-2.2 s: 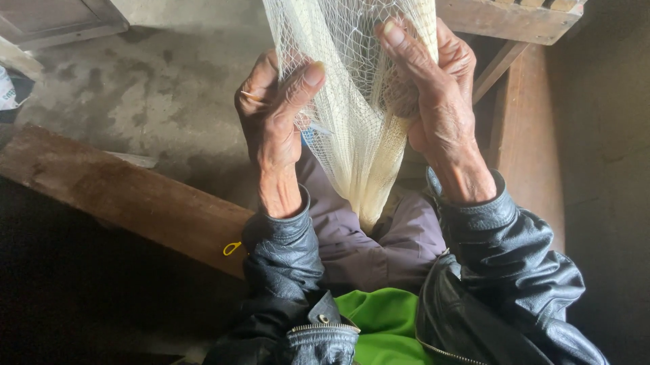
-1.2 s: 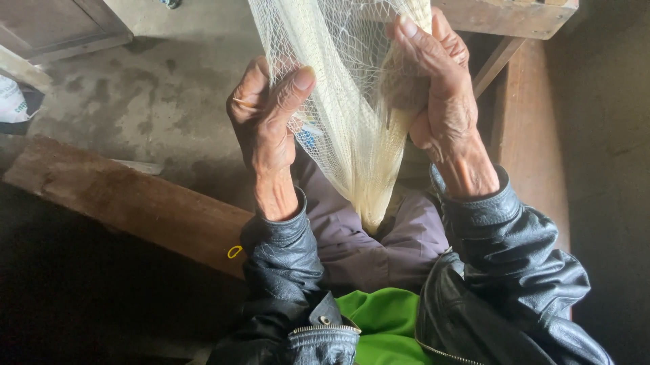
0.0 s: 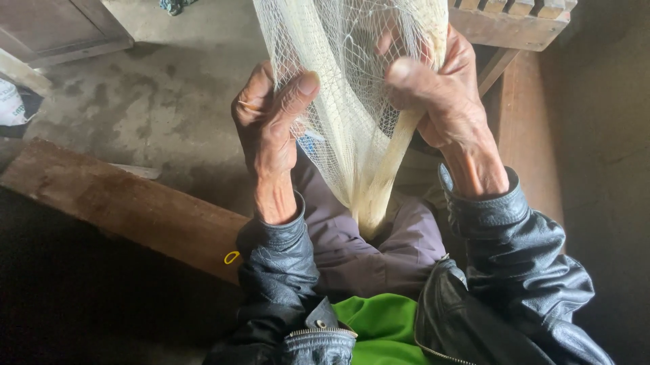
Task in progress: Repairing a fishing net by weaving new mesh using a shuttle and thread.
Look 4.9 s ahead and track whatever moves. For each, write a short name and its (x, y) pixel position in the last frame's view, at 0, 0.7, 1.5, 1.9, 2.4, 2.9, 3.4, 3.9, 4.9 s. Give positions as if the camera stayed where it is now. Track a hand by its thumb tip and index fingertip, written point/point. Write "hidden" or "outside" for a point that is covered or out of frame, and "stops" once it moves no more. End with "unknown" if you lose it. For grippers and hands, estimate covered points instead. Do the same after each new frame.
white fishing net: (353, 99) (362, 96) (361, 98) (358, 100) (358, 102) (368, 101) stops
left hand: (309, 87)/(294, 101) (314, 86)/(289, 111) (317, 85)/(291, 107) (317, 86)/(291, 103) (318, 86)/(293, 95) (323, 85)/(292, 106) (323, 82)/(298, 82) (321, 80)/(303, 87) (319, 82)/(301, 94)
right hand: (389, 69)/(395, 32) (384, 50)/(395, 18) (381, 55)/(398, 42) (377, 59)/(394, 38) (375, 68)/(390, 48) (382, 57)/(407, 31) (386, 58)/(405, 32) (389, 56)/(412, 28) (398, 57)/(408, 23)

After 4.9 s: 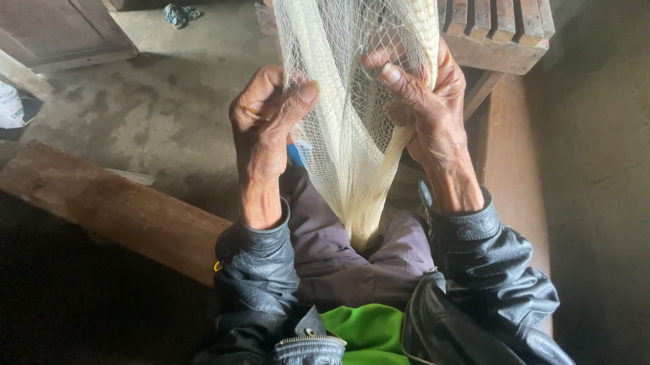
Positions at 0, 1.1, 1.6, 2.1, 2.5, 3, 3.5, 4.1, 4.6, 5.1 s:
white fishing net: (357, 106) (361, 108) (356, 107) (360, 106) (359, 107) (360, 110) (361, 111) (365, 114) stops
orange netting shuttle with white thread: (252, 114) (252, 120) (268, 128) (280, 127) (279, 129) (282, 131) (268, 126) (282, 69) (294, 62) (300, 52)
left hand: (313, 92)/(296, 102) (203, 83)/(229, 91) (230, 106)/(267, 113) (267, 108)/(288, 104) (264, 106)/(283, 108) (274, 108)/(285, 116) (307, 108)/(301, 95) (338, 44)/(341, 39) (341, 40)/(350, 38) (343, 34)/(348, 33)
right hand: (384, 72)/(394, 43) (378, 75)/(392, 37) (371, 73)/(385, 41) (373, 77)/(394, 45) (370, 76)/(389, 48) (370, 79)/(388, 43) (364, 79)/(384, 49) (372, 79)/(384, 46) (371, 77)/(388, 51) (367, 79)/(382, 49)

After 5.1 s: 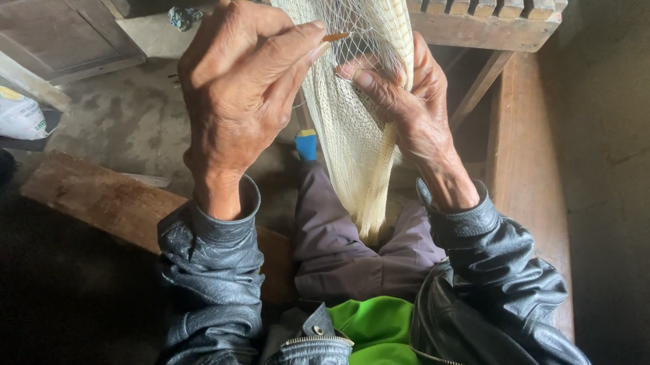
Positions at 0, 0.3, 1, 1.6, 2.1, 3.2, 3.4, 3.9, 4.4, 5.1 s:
white fishing net: (355, 109) (358, 110) (358, 111) (360, 111) (366, 127) (343, 102) stops
orange netting shuttle with white thread: (274, 55) (274, 55) (289, 55) (290, 48) (318, 51) (469, 207) (493, 238) (509, 255) (503, 251) (496, 255)
left hand: (318, 31)/(321, 30) (315, 29)/(321, 34) (324, 31)/(328, 47) (329, 28)/(324, 40) (381, 46)/(389, 27) (466, 178)/(479, 174) (506, 209)/(526, 217) (536, 226)/(554, 242) (513, 242)/(543, 238) (513, 265)/(536, 257)
right hand: (351, 74)/(366, 42) (354, 74)/(369, 42) (352, 73)/(371, 45) (350, 76)/(372, 52) (361, 84)/(381, 71) (349, 76)/(374, 38) (356, 73)/(382, 34) (362, 72)/(389, 34) (355, 68)/(389, 37) (360, 81)/(385, 30)

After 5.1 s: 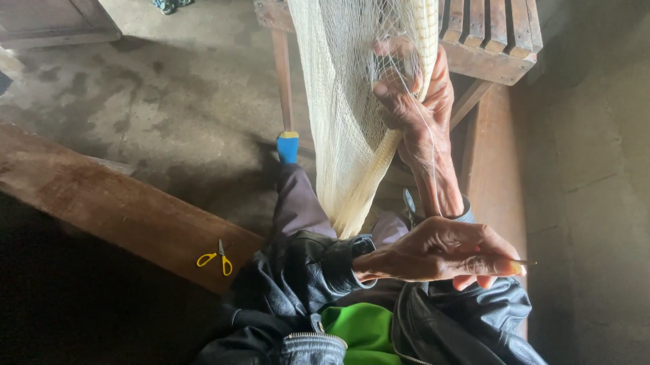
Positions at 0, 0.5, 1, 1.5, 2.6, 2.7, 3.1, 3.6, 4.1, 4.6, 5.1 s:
white fishing net: (355, 103) (352, 105) (356, 105) (352, 106) (356, 110) (358, 110) (361, 107) (359, 110) (365, 105) (367, 102) (372, 100)
orange netting shuttle with white thread: (482, 264) (478, 260) (460, 233) (280, 119) (311, 91) (311, 84) (274, 108) (259, 117) (254, 126) (257, 129) (250, 127)
left hand: (498, 273)/(517, 268) (495, 272)/(516, 265) (455, 240)/(482, 224) (285, 106)/(293, 102) (318, 74)/(322, 48) (335, 79)/(334, 59) (297, 77)/(298, 75) (280, 80)/(282, 82) (276, 87)/(276, 89) (279, 90)/(282, 89) (272, 88)/(277, 89)
right hand: (373, 89)/(402, 45) (372, 93)/(400, 50) (370, 94)/(398, 53) (368, 91)/(390, 52) (367, 95)/(389, 60) (368, 95)/(387, 62) (374, 90)/(400, 61) (388, 81)/(418, 44) (414, 59)/(437, 25) (453, 48)/(455, 75) (482, 43)/(468, 37)

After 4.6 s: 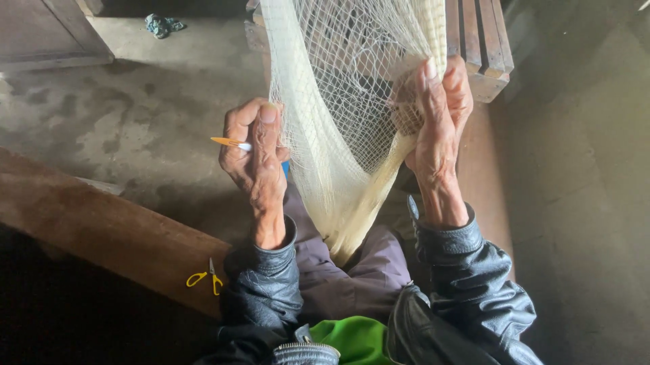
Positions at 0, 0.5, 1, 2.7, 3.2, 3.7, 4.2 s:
white fishing net: (350, 120) (355, 118) (358, 118) (287, 154) (297, 161) (297, 171) (303, 171)
orange netting shuttle with white thread: (246, 147) (239, 145) (239, 143) (204, 178) stops
left hand: (267, 110)/(270, 109) (260, 108)/(265, 109) (258, 108)/(263, 108) (228, 141)/(227, 136) (228, 148)/(224, 144) (223, 148)/(223, 145) (219, 147)/(221, 142)
right hand: (426, 71)/(430, 94) (452, 66)/(441, 60) (466, 55)/(453, 57) (373, 129)/(371, 121) unknown

